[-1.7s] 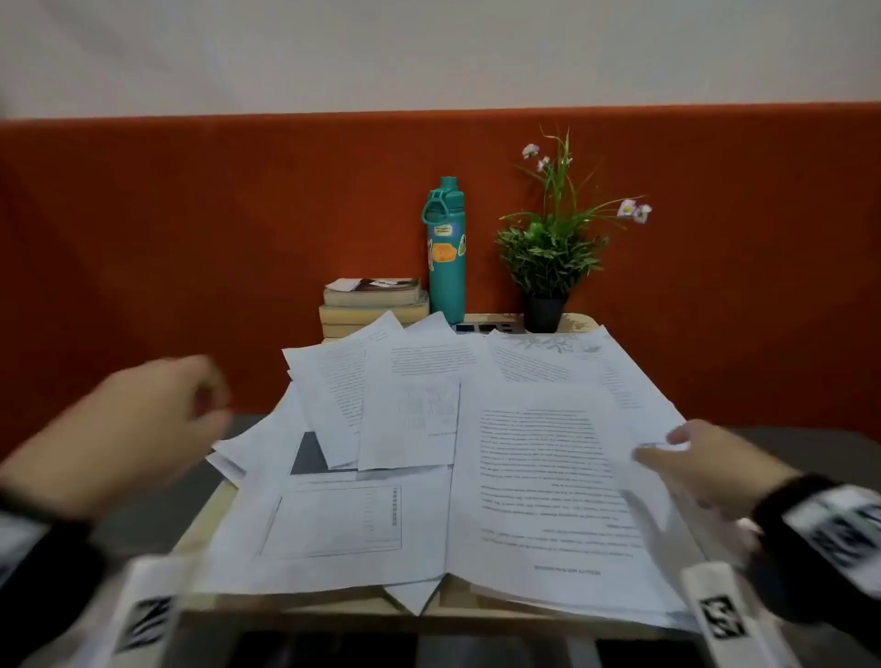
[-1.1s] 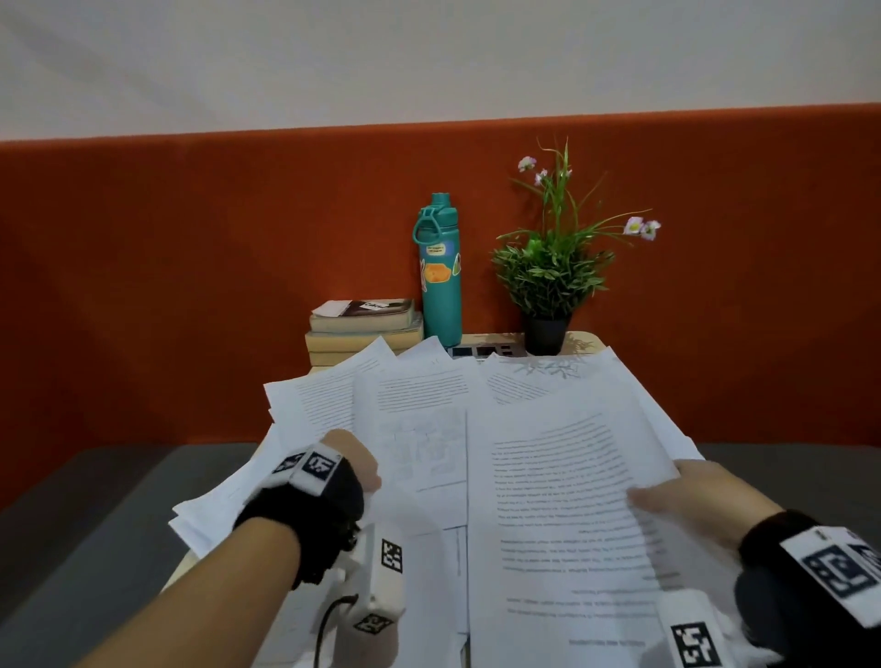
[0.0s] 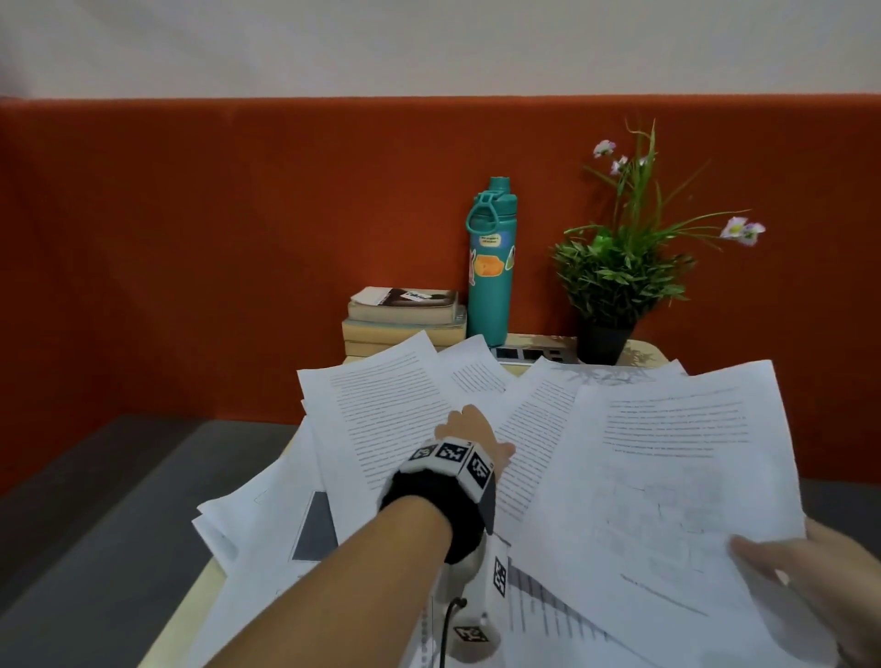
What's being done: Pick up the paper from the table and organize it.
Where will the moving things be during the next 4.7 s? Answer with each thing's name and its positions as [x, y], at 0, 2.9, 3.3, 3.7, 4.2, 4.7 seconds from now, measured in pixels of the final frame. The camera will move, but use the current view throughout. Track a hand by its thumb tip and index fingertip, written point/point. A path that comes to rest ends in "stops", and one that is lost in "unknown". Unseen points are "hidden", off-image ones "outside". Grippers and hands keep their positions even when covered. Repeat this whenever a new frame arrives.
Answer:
stack of white printed papers: [668, 510] [647, 515] [737, 548] [741, 557] [739, 527] [670, 535]
printed sheet with table and text: hidden hidden [604, 403] [539, 435] [449, 479] [428, 503]
left hand: [511, 443]/[469, 421] [539, 469]/[507, 470] [573, 452]/[540, 437] unknown
right hand: [726, 558]/[723, 531] [736, 536]/[727, 496] [831, 595]/[804, 550] [817, 603]/[792, 556] [795, 552]/[794, 513] [727, 562]/[714, 512]

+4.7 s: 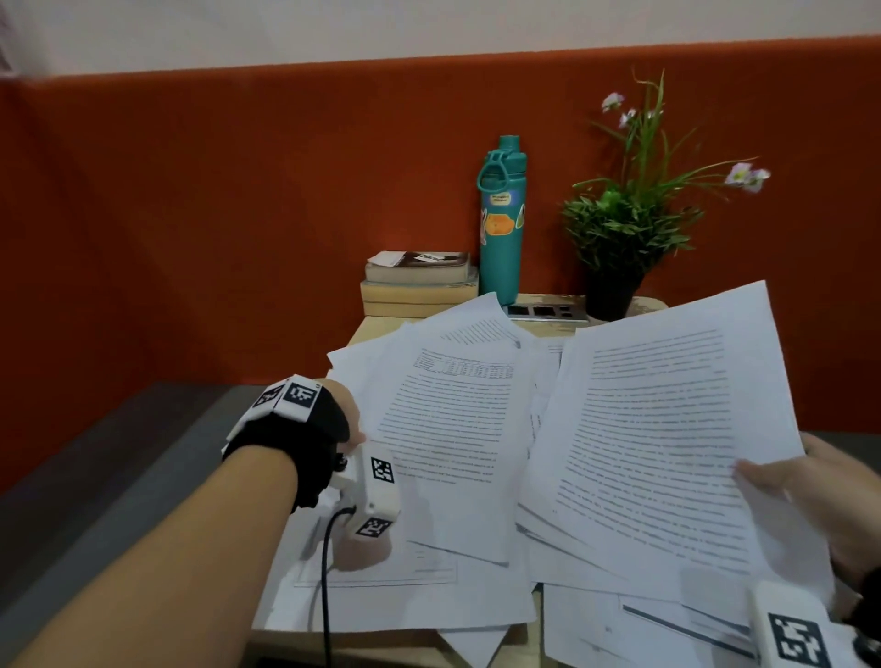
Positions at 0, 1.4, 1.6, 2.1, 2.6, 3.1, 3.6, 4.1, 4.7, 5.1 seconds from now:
stack of white printed papers: [668, 455] [686, 418] [613, 393] [676, 386] [689, 405] [674, 421] [667, 425] [661, 428] [656, 426] [643, 424]
printed sheet with table and text: [447, 434] [548, 183] [583, 299] [658, 305] [671, 331] [666, 355] [653, 357] [653, 368] [645, 364] [634, 367]
printed sheet with blue screenshot: hidden hidden hidden [457, 428] [451, 427] [439, 406] [433, 398] [411, 424] [443, 421] [448, 419]
left hand: [370, 409]/[347, 415] [471, 258]/[438, 265] [533, 360]/[509, 351] [469, 356]/[446, 366] [406, 396]/[396, 392] [390, 392]/[376, 396] [381, 339]/[390, 324] [352, 345]/[335, 312] [394, 386]/[382, 374] [409, 372]/[400, 363]
right hand: [718, 473]/[709, 434] [700, 416]/[691, 384] [703, 410]/[694, 376] [735, 418]/[734, 388] [750, 441]/[740, 407] [734, 456]/[735, 430] [720, 454]/[717, 428] [726, 457]/[719, 432] [722, 457]/[719, 429] [715, 445]/[703, 410]

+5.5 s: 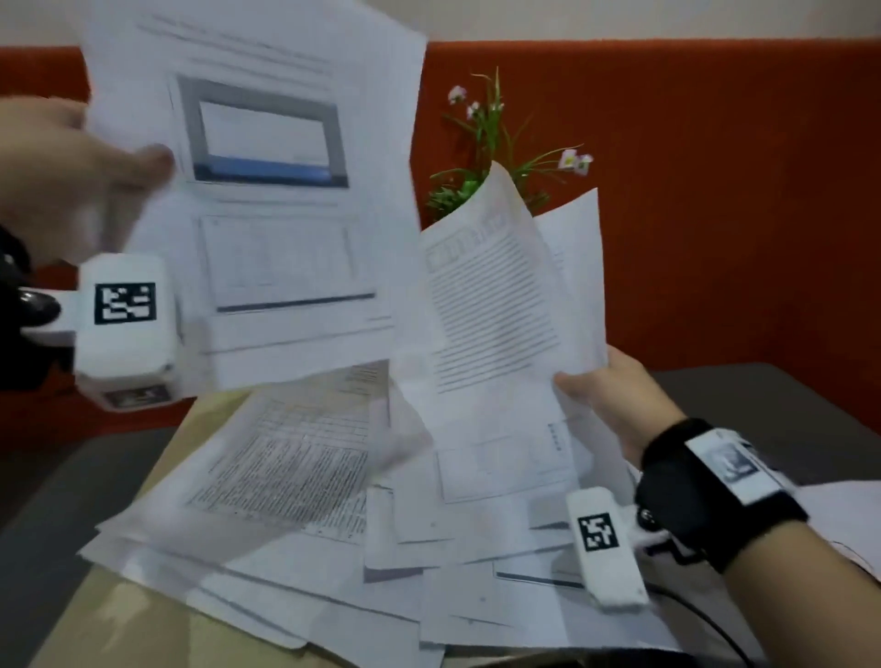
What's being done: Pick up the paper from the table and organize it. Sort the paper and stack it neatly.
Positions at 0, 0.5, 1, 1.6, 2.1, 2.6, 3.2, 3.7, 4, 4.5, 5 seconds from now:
stack of white printed papers: [502, 379] [468, 394] [428, 359] [311, 370] [319, 375] [334, 382] [335, 377] [343, 388] [347, 389] [349, 394] [362, 402]
printed sheet with blue screenshot: [383, 423] [447, 415] [432, 393] [315, 395] [323, 401] [335, 408] [337, 405] [346, 416] [349, 416] [348, 419] [362, 416]
printed sheet with dense text: hidden hidden hidden [526, 445] [529, 452] [532, 425] [530, 416] [514, 426] [517, 426] [525, 411] [600, 221]
right hand: [557, 382]/[547, 348] [551, 358]/[535, 350] [498, 379]/[490, 349] [560, 411]/[621, 393] [608, 430]/[620, 413] [605, 465]/[579, 425] [570, 334]/[566, 337] [533, 396]/[567, 388] [535, 398]/[569, 392] [558, 391]/[555, 387] [651, 195]/[654, 189]

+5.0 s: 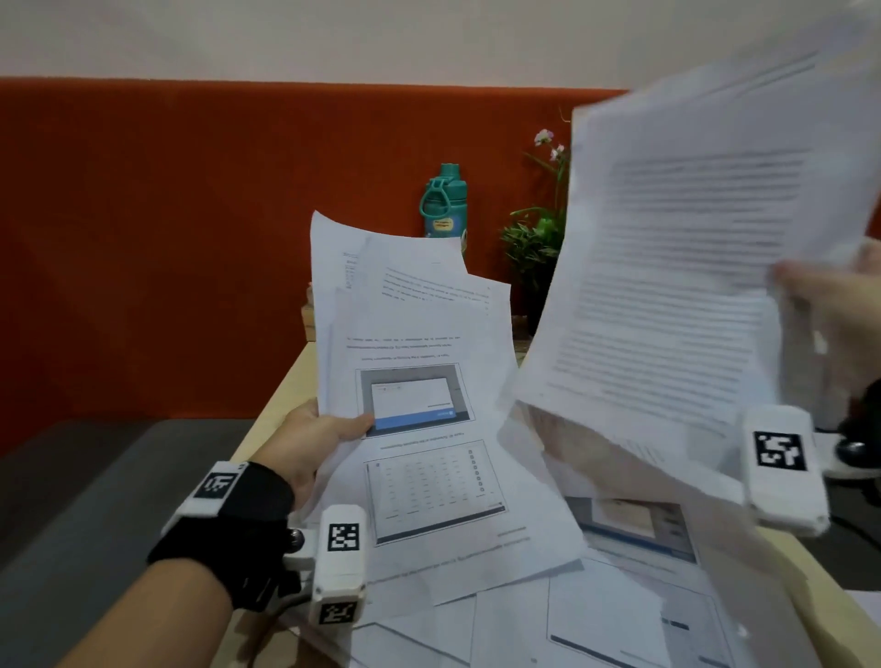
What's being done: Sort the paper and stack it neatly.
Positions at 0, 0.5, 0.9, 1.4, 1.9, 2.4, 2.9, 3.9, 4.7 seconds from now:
stack of white printed papers: [427, 427] [442, 449] [414, 440] [419, 436] [428, 439] [377, 403] [404, 425] [423, 432] [454, 410]
printed sheet with dense text: [695, 275] [449, 470] [419, 460] [425, 459] [431, 456] [387, 423] [407, 445] [425, 452] hidden
printed sheet with box diagram: hidden [598, 432] [598, 432] [595, 439] [624, 429] [658, 434] [625, 521] [701, 293] [467, 382]
left hand: [375, 420]/[364, 404] [374, 378]/[382, 402] [358, 445]/[372, 408] [364, 449]/[373, 420] [374, 448]/[377, 416] [331, 418]/[348, 382] [347, 442]/[358, 398] [368, 441]/[373, 404] [405, 430]/[412, 391]
right hand: [755, 255]/[757, 248] [519, 430]/[517, 421] [627, 423]/[671, 431] [665, 458]/[693, 449] [625, 439]/[625, 438] [726, 359]/[713, 358] [644, 484]/[689, 492] [761, 305]/[737, 282] [522, 388]/[529, 381]

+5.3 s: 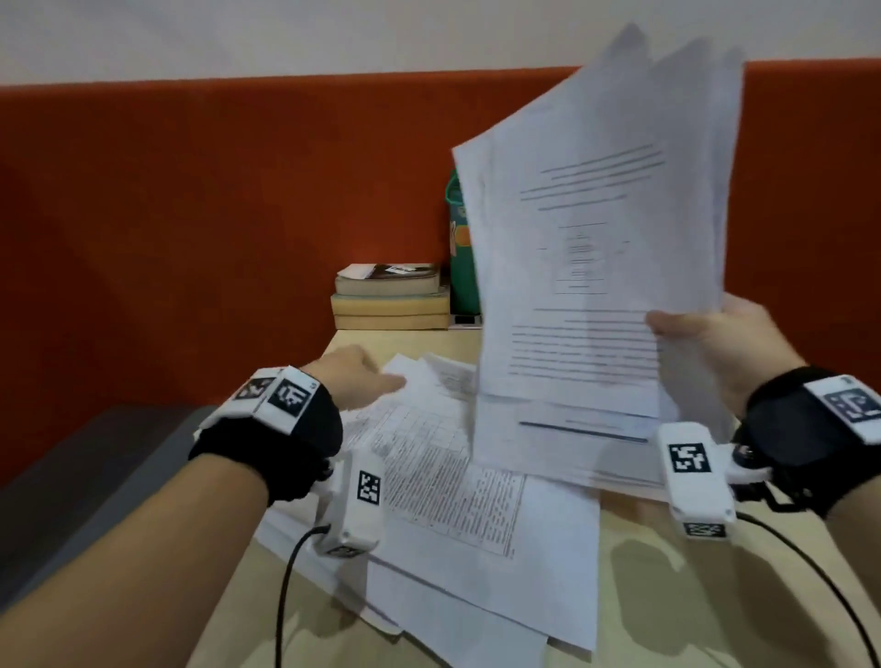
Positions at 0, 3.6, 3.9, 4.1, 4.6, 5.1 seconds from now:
stack of white printed papers: [599, 282] hidden [613, 305] [608, 304] [603, 317] [597, 317]
printed sheet with box diagram: [585, 262] hidden [598, 288] [593, 288] [592, 298] [586, 301]
printed sheet with contents list: hidden [372, 432] [372, 432] [362, 431] [361, 403] [333, 201]

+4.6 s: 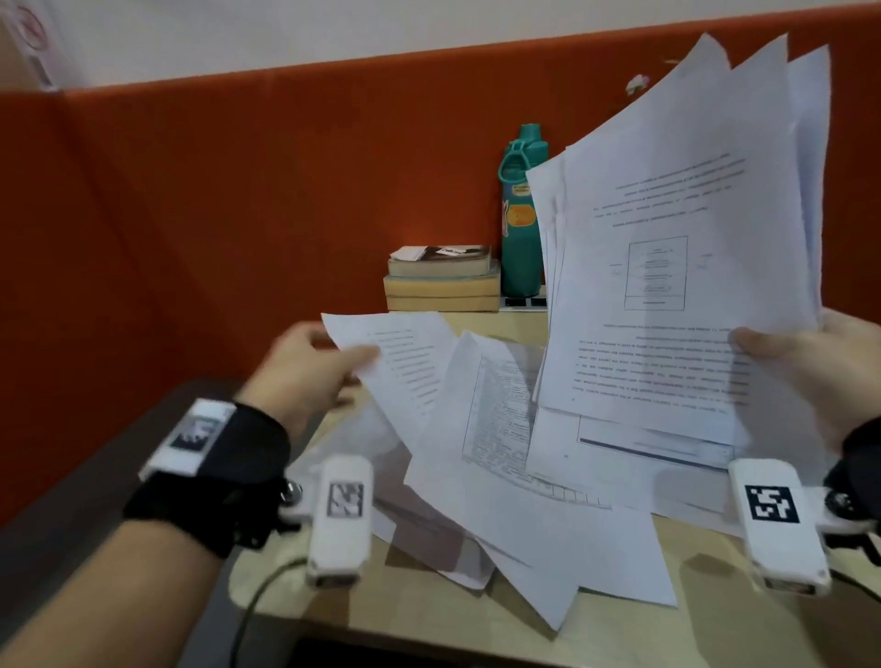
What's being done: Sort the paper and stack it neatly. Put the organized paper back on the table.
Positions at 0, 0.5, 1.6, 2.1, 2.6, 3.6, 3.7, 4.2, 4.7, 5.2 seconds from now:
stack of white printed papers: [668, 296] [662, 295] [685, 316] [714, 308] [742, 301] [593, 214] [576, 212] [599, 226] [604, 227] [610, 277]
printed sheet with box diagram: [657, 275] [650, 278] [676, 290] [702, 285] [727, 279] hidden hidden hidden hidden hidden
printed sheet with contents list: [413, 379] [391, 179] [477, 465] [449, 383] [417, 290] [586, 271] [572, 270] [589, 281] [592, 282] [598, 301]
left hand: [378, 361]/[362, 343] [322, 103]/[328, 104] [468, 449]/[430, 446] unknown
right hand: [726, 327]/[737, 300] [724, 334]/[728, 311] [744, 349]/[753, 321] unknown

